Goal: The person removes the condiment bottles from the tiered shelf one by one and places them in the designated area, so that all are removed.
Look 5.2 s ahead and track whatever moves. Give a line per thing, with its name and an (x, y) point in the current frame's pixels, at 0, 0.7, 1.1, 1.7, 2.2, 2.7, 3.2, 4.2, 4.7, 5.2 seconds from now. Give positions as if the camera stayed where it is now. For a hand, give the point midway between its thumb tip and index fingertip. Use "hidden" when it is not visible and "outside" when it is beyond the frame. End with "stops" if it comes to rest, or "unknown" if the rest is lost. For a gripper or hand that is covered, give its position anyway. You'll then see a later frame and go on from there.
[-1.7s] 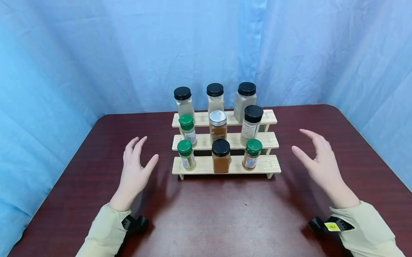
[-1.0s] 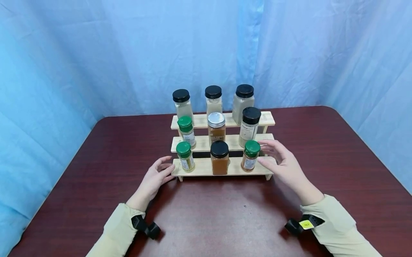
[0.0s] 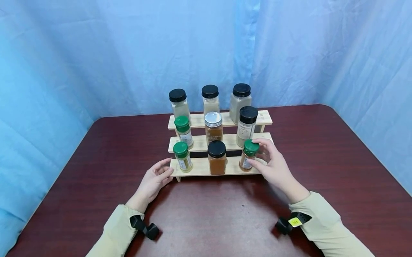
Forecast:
small green-capped bottle of red spice: (248, 155) (265, 145) (274, 141) (289, 129) (286, 125) (283, 125) stops
right hand: (253, 150) (270, 139) (281, 134) (294, 121) (289, 119) (288, 119) (287, 118) (296, 110) (294, 116) (283, 127)

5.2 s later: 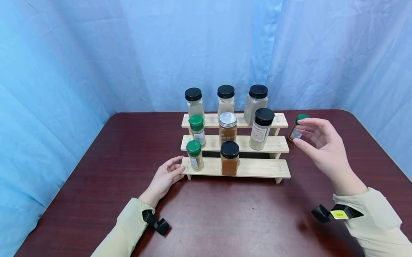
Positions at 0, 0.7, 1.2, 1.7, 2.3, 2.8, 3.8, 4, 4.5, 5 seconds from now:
square black-lidded jar of brown spice: (230, 158) (230, 158) (230, 158) (229, 158) (229, 159) (229, 159) (228, 161) (231, 161) (251, 166) (280, 163)
right hand: (300, 131) (256, 148) (237, 155) (233, 158) (233, 157) (233, 156) (233, 158) (235, 159) (255, 165) (287, 161)

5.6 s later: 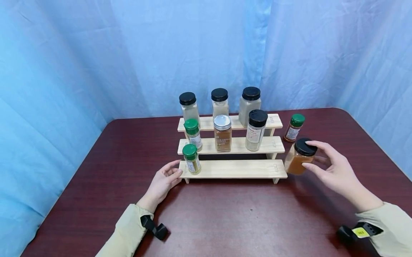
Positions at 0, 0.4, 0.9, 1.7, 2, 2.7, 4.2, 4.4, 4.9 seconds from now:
square black-lidded jar of brown spice: (300, 157) (309, 152) (317, 144) (316, 131) (316, 130) stops
right hand: (307, 153) (315, 148) (323, 139) (323, 126) (324, 125) (324, 123) (319, 122) (309, 129) (284, 144)

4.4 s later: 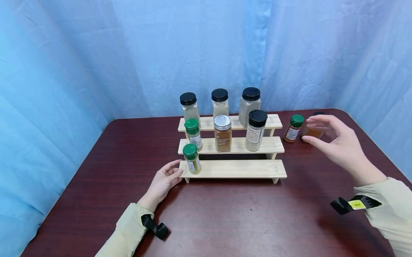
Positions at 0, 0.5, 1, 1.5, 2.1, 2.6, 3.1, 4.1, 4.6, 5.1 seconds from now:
small green-capped bottle of yellow spice: (192, 159) (192, 159) (192, 159) (192, 159) (192, 159) (192, 158) (192, 158) (192, 159) (195, 164) (209, 167)
right hand: (309, 130) (284, 144) (255, 154) (230, 161) (202, 161) (194, 159) (194, 161) (194, 157) (198, 160) (212, 164)

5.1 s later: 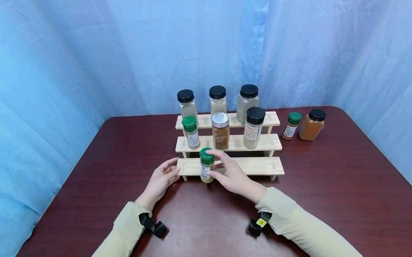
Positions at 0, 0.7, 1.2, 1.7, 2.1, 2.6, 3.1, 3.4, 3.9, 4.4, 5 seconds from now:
small green-capped bottle of yellow spice: (207, 165) (232, 167) (265, 161) (287, 161) (298, 157) (315, 151) (328, 143) (332, 137) (331, 131) (331, 127) (331, 126)
right hand: (210, 162) (236, 163) (269, 158) (292, 156) (304, 150) (321, 144) (332, 135) (337, 132) (336, 129) (336, 125) (335, 123)

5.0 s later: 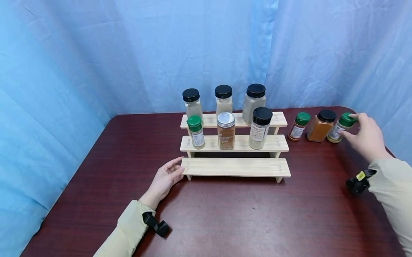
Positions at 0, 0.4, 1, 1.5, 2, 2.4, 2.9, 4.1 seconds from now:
right hand: (345, 124) (349, 122) (354, 121) (344, 126) (320, 129) (299, 128) (273, 124) (264, 127)

